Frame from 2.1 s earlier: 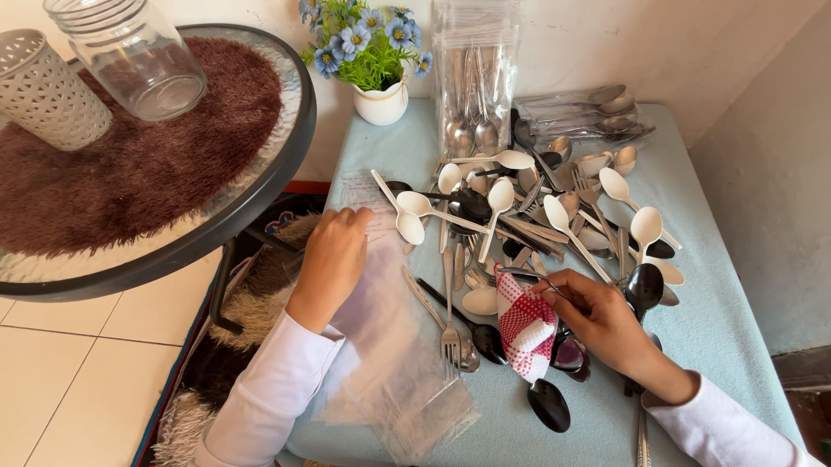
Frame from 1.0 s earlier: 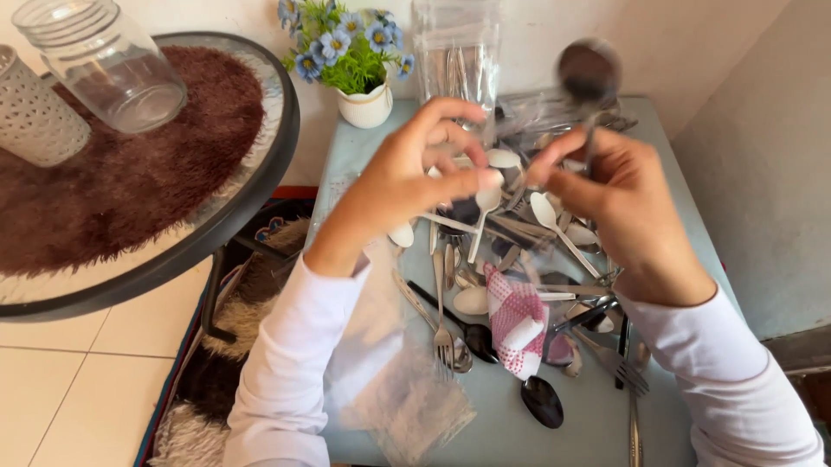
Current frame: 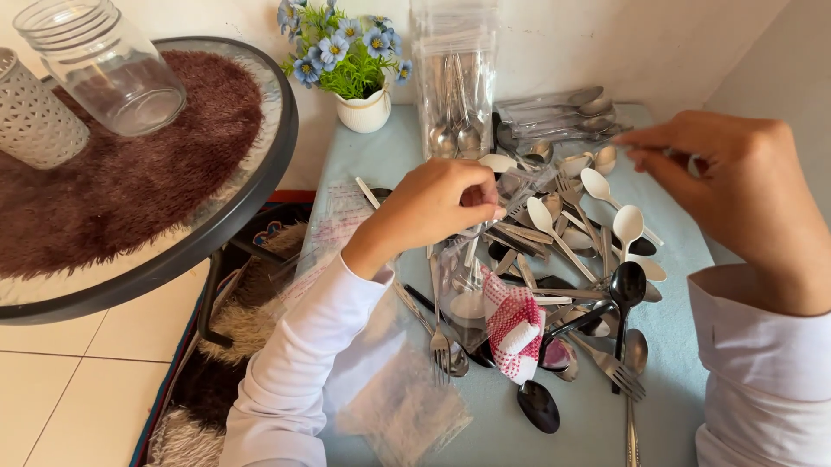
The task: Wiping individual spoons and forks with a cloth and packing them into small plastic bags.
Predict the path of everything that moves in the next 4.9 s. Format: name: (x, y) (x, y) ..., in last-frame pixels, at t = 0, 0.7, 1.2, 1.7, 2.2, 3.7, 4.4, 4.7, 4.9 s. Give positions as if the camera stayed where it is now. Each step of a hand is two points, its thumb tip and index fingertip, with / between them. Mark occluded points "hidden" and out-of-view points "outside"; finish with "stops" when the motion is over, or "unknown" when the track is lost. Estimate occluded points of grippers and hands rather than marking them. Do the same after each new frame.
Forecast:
red and white checkered cloth: (514, 327) (514, 327) (514, 327) (514, 327) (514, 327) (514, 327) (524, 260) (520, 193) (495, 150)
metal spoon: (608, 144) (596, 183) (585, 193) (564, 202) (556, 188) (409, 261) stops
small clear plastic bag: (478, 253) (468, 253) (469, 247) (493, 230) (505, 211) (395, 214) (370, 214) stops
left hand: (496, 212)/(486, 212) (492, 213)/(474, 215) (502, 209)/(491, 215) (511, 197)/(503, 208) (515, 168)/(528, 168) (401, 153)/(394, 138) (502, 213)/(497, 217) (507, 221)/(511, 195) (487, 166)/(494, 138)
right hand: (636, 155)/(620, 144) (626, 185)/(611, 183) (610, 194)/(607, 194) (589, 194)/(575, 182) (606, 142)/(578, 131) (524, 267)/(513, 228) (522, 223)/(521, 213) (569, 141)/(567, 132) (549, 170)/(548, 171)

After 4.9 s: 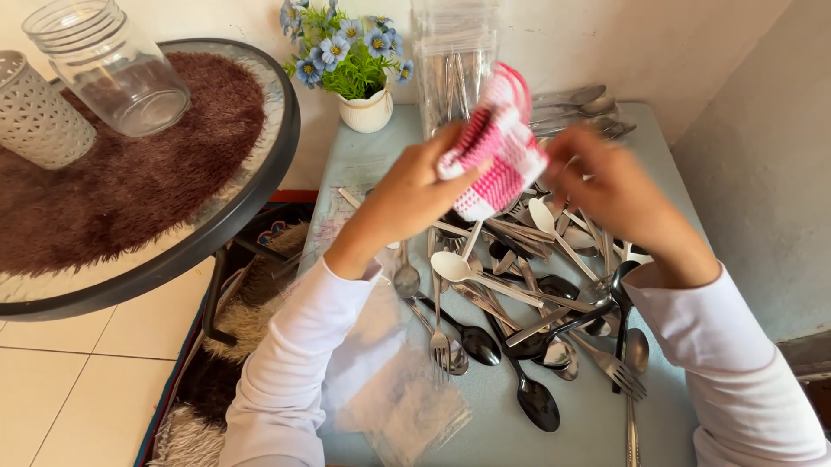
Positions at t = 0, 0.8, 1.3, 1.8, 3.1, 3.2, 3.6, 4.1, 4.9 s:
red and white checkered cloth: (493, 149) (491, 145) (506, 176) (445, 199) (445, 202) (442, 199) (460, 215) (444, 251) (445, 260)
metal spoon: hidden hidden hidden hidden (566, 194) (573, 183) (504, 264) (503, 296) (495, 310)
left hand: (486, 166)/(493, 138) (480, 135)/(484, 138) (489, 159)/(501, 171) (403, 200)/(435, 198) (416, 218)/(457, 203) (413, 219)/(450, 196) (436, 241)/(471, 215) (469, 266)/(473, 241) (472, 283)/(466, 239)
right hand: (549, 170)/(548, 171) (515, 225)/(512, 221) (539, 214)/(544, 214) (545, 228)/(547, 224) (607, 211)/(605, 218) (621, 210)/(619, 221) (532, 296)/(536, 310) (521, 322)/(509, 315) (516, 347)/(499, 303)

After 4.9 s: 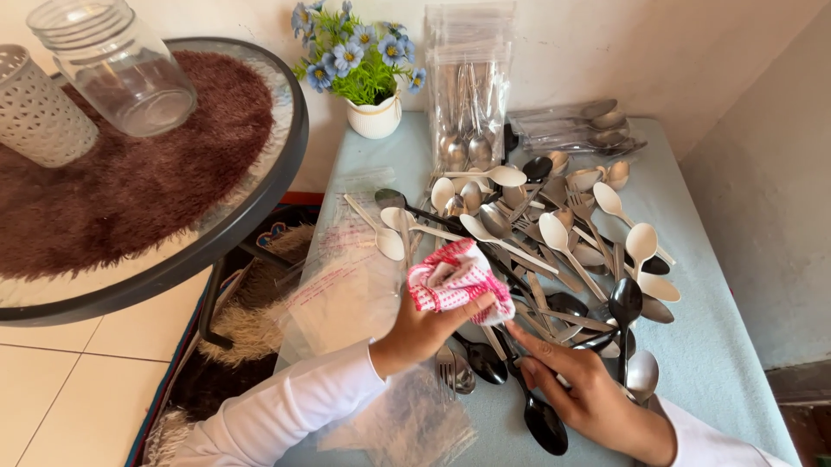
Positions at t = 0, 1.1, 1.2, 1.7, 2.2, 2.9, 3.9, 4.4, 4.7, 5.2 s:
red and white checkered cloth: (460, 280) (474, 294) (471, 291) (471, 292) (459, 266) (463, 270) (462, 269) (490, 293) (489, 293) (478, 278)
metal spoon: (506, 330) (512, 341) (511, 338) (510, 340) (504, 315) (502, 321) (503, 323) (521, 317) (526, 321) (514, 324)
left hand: (486, 303)/(480, 257) (501, 315)/(500, 288) (496, 313)/(497, 284) (497, 313)/(494, 290) (478, 278)/(474, 252) (481, 274)/(476, 258) (483, 286)/(479, 258) (505, 313)/(514, 305) (495, 308)/(504, 290) (494, 295)/(493, 272)
right hand: (528, 369)/(511, 323) (532, 367)/(511, 328) (533, 364)/(515, 322) (530, 367)/(510, 326) (536, 354)/(519, 309) (533, 364)/(513, 316) (530, 370)/(508, 326) (541, 359)/(529, 308) (546, 358)/(531, 314) (535, 360)/(518, 316)

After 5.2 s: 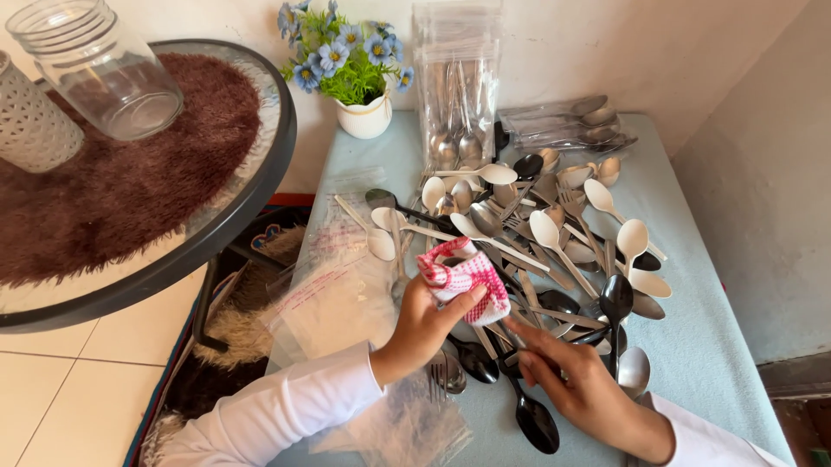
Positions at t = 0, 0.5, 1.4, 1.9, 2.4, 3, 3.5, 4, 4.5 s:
red and white checkered cloth: (465, 279) (453, 271) (445, 261) (492, 322) (498, 338) (487, 324) (503, 356) (513, 373) (531, 404)
metal spoon: (503, 324) (496, 320) (492, 318) (500, 330) (497, 332) (501, 331) (499, 308) (527, 302) (566, 330)
left hand: (481, 295)/(480, 273) (469, 285)/(470, 268) (463, 277)/(460, 258) (507, 329)/(505, 331) (511, 348)/(512, 340) (500, 326)/(502, 323) (516, 367)/(525, 356) (525, 384)/(519, 384) (536, 418)/(533, 395)
right hand: (525, 360)/(506, 316) (522, 360)/(503, 318) (522, 362)/(504, 316) (524, 364)/(522, 302) (526, 365)/(517, 308) (516, 417)/(517, 308) (520, 418)/(521, 332) (522, 396)/(516, 338) (548, 353)/(546, 371)

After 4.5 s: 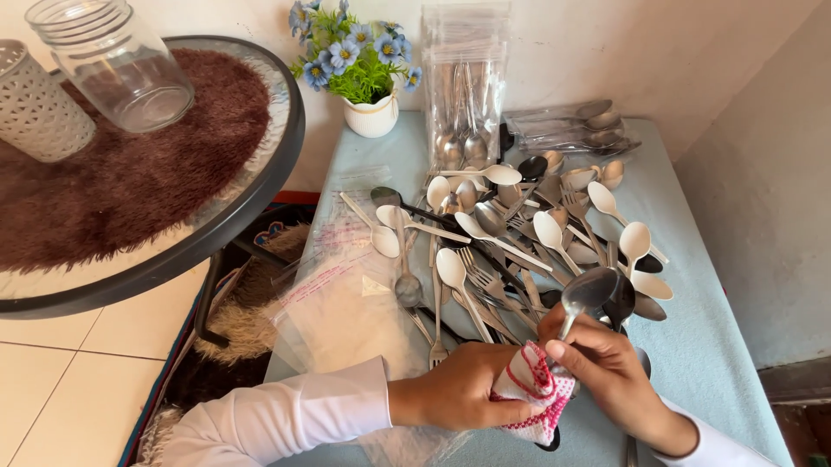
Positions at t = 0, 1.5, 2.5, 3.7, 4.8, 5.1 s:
red and white checkered cloth: (534, 393) (522, 309) stops
metal spoon: (404, 258) (404, 258) hidden (504, 279) (505, 242) (501, 228)
metal spoon: (569, 324) (558, 276) (691, 103) (684, 170) (508, 115) (479, 103)
small clear plastic bag: (378, 233) (378, 240) (481, 253) (504, 265) (497, 212) (487, 205)
left hand: (537, 410)/(534, 388) (371, 208)/(337, 201) (531, 216)/(526, 215) (542, 225)/(533, 223) (500, 158)/(500, 143) (477, 136)/(488, 116)
right hand: (551, 346)/(547, 365) (562, 308)/(558, 287) (755, 118)/(753, 110) outside/(754, 137) (524, 211)/(508, 162) (509, 202)/(503, 178)

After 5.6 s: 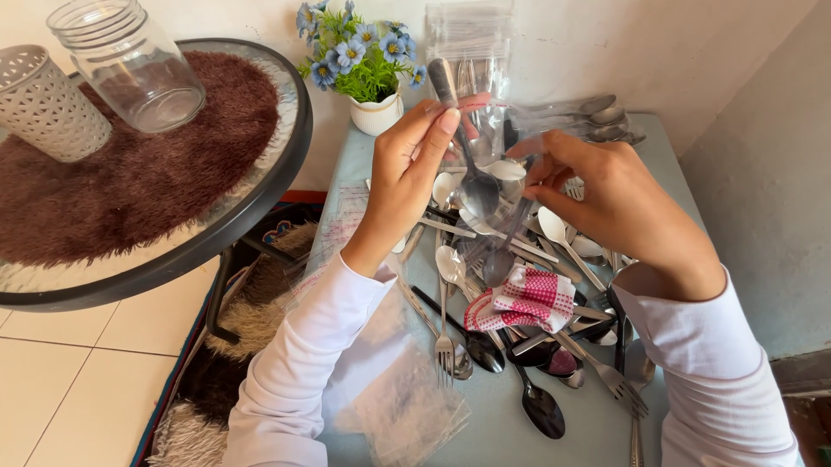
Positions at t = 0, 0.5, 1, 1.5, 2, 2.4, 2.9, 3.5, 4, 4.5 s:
metal spoon: (517, 226) (514, 232) (549, 210) (562, 194) (547, 194) (543, 188) (534, 204) (573, 209) (594, 115) hidden
metal spoon: (464, 145) (460, 235) (495, 213) (503, 195) (493, 194) (495, 192) (488, 204) (533, 220) (600, 89) hidden
small clear plastic bag: (493, 201) (486, 209) (525, 185) (531, 171) (524, 181) (521, 184) (517, 193) (554, 200) (597, 102) (587, 112)
left hand: (452, 117)/(473, 140) (430, 116)/(464, 69) (501, 161)/(472, 87) (493, 151)/(503, 136) (493, 152)/(496, 129) (491, 149)/(480, 155) (489, 145)/(475, 150) (537, 200)/(558, 190) (566, 80)/(575, 61) (573, 123)/(546, 97)
right hand: (528, 193)/(513, 159) (524, 205)/(509, 166) (557, 159)/(585, 93) (573, 128)/(573, 112) (572, 143)/(567, 114) (571, 142)/(569, 137) (567, 170)/(560, 136) (582, 161)/(574, 155) (733, 81)/(733, 73) (739, 89)/(732, 80)

